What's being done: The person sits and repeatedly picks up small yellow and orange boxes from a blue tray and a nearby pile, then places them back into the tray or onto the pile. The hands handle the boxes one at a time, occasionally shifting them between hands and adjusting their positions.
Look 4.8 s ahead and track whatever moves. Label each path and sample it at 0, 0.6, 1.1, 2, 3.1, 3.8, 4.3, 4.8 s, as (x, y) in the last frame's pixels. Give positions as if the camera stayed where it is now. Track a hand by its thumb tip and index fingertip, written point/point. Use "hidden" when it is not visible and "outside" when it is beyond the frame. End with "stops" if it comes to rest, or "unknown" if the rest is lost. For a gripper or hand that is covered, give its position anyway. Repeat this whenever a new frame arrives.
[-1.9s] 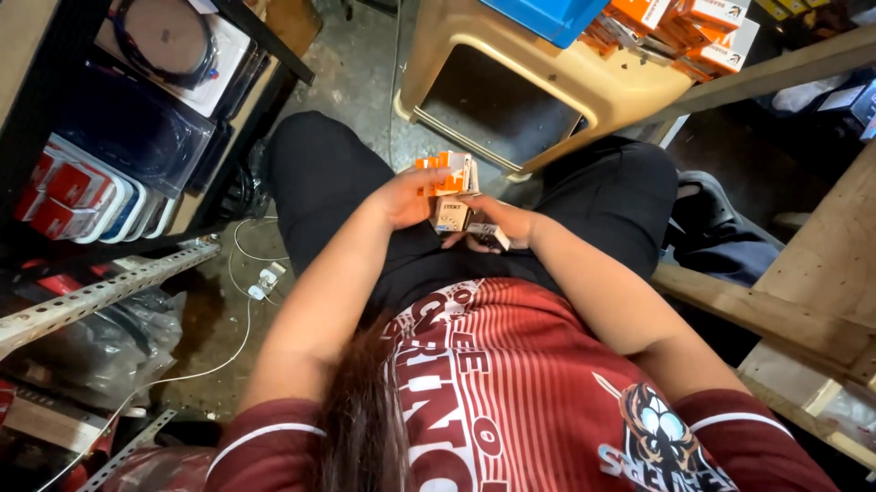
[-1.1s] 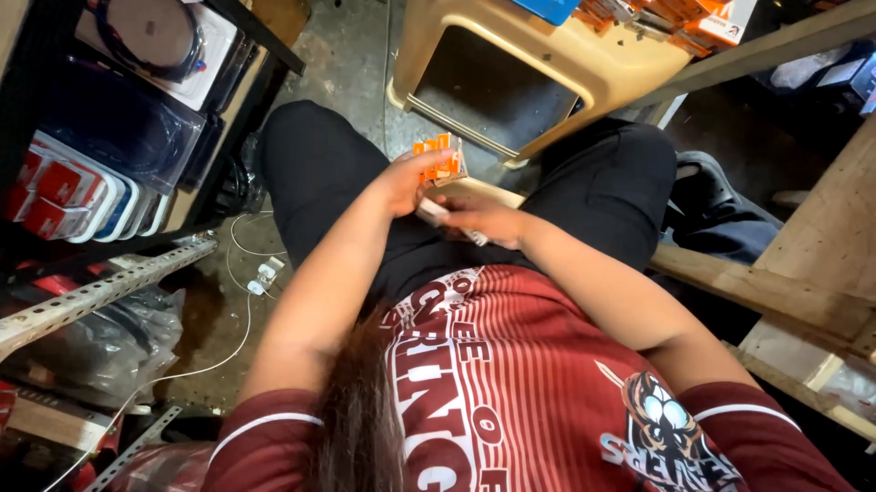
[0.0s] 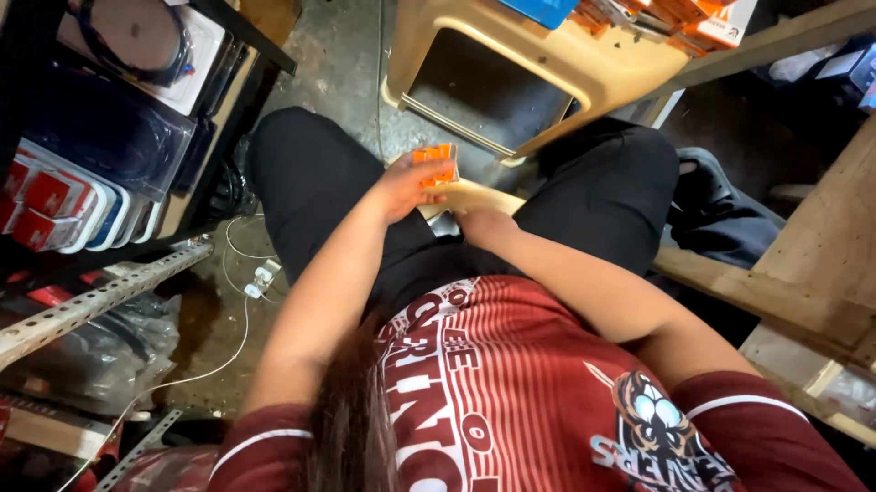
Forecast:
bunch of small white boxes: (445, 224) (479, 230) (461, 238) hidden hidden (521, 173) (524, 172) (478, 212)
right hand: (457, 223)/(462, 216) (487, 233)/(475, 233) (475, 231)/(457, 220) (465, 221)/(468, 214) (459, 237)/(450, 228) (529, 173)/(523, 164) (536, 155)/(527, 158) (478, 228)/(474, 207)

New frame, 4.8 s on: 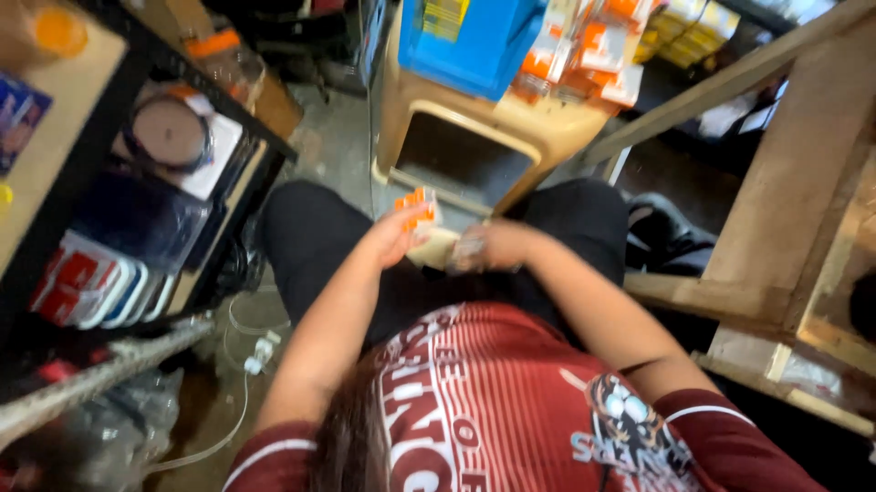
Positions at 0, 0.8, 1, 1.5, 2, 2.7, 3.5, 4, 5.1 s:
bunch of small orange boxes: (418, 209) (442, 235) (451, 272) (441, 274) (444, 274) (450, 273) (455, 274) (451, 270) (459, 275)
small orange and white box: outside outside outside outside outside (629, 17) (624, 3) hidden hidden
small white Koyo box: hidden hidden hidden hidden hidden hidden (588, 44) (590, 25) outside
left hand: (428, 205)/(427, 205) (454, 261)/(451, 224) (448, 293)/(448, 266) (430, 284)/(430, 275) (458, 264)/(439, 273) (450, 285)/(438, 282) (451, 286)/(445, 272) (449, 281)/(454, 266) (458, 282)/(460, 278)
right hand: (467, 266)/(463, 248) (453, 278)/(450, 256) (458, 291)/(451, 274) (462, 300)/(454, 294) (454, 305)/(454, 297) (623, 40)/outside (614, 19)/outside (573, 48)/outside outside

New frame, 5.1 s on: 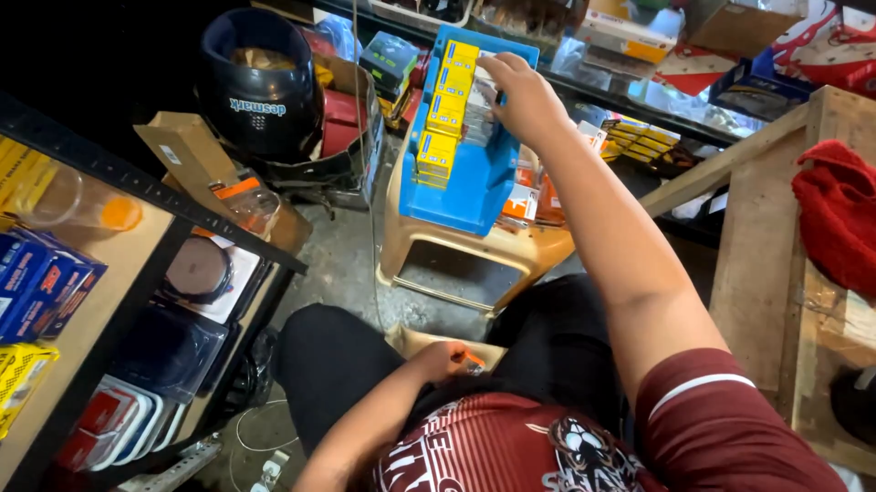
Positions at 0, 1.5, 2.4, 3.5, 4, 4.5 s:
small orange and white box: hidden (586, 151) (565, 139) (660, 86) (608, 136) (590, 145)
right hand: (496, 103)/(480, 59) (546, 131)/(544, 93) (569, 153)/(565, 140) (688, 82)/(662, 96) (613, 131)/(620, 125) (581, 167)/(597, 139)

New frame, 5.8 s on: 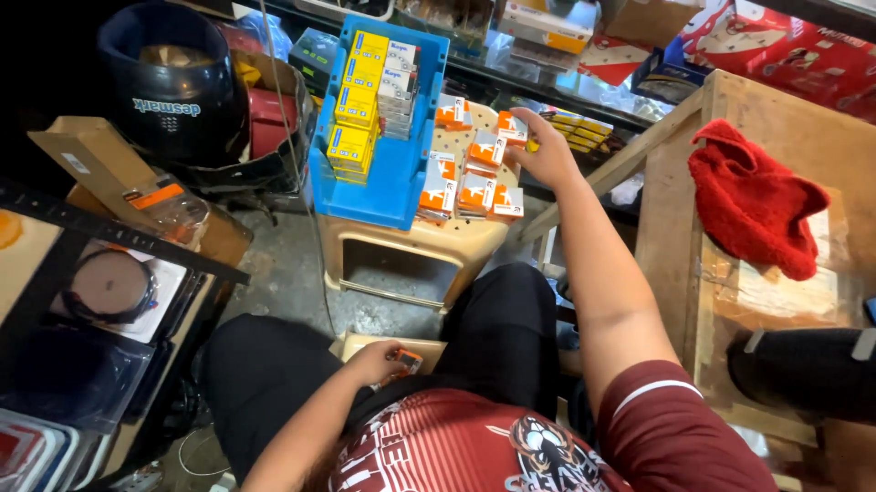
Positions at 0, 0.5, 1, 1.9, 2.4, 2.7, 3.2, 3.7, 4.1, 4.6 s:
small orange and white box: (486, 149) (486, 149) (519, 124) (522, 120) stops
small white Koyo box: hidden hidden (487, 151) (491, 102) (401, 150) (397, 155) (392, 156) (385, 147) stops
left hand: (400, 369)/(406, 358) (399, 367)/(407, 357) (402, 367)/(406, 355) (417, 369)/(419, 352) (420, 364)/(421, 352) (415, 371)/(412, 363) (413, 367)/(413, 357) stops
right hand: (512, 154)/(515, 111) (488, 174)/(498, 131) (516, 143)/(531, 111) (492, 108)/(490, 106) (408, 151)/(411, 145) (405, 144)/(408, 148) (401, 153)/(404, 150) (412, 161)/(415, 158) (492, 116)/(484, 110) (488, 174)/(489, 143)

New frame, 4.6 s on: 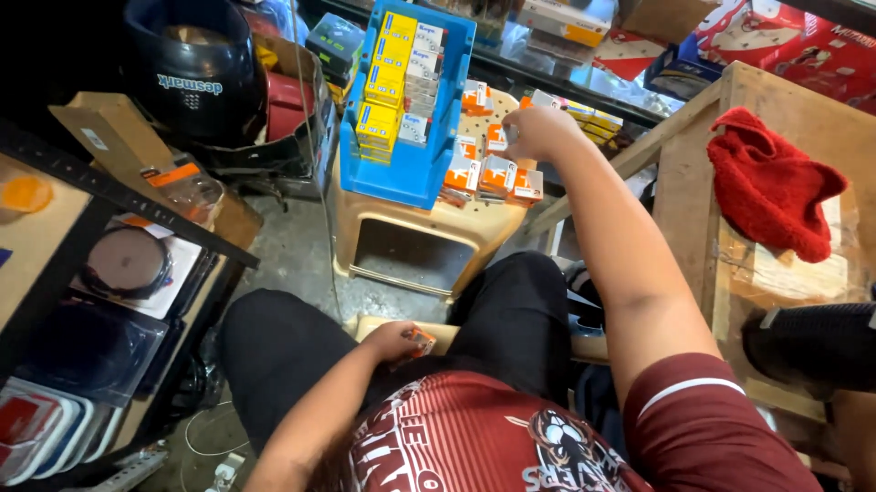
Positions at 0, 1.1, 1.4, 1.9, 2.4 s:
small white Koyo box: hidden (493, 143) (460, 88) (418, 130) (418, 127)
right hand: (506, 157)/(508, 128) (505, 161)/(506, 138) (466, 117)/(473, 71) (433, 147)/(443, 127) (435, 145)/(427, 109)

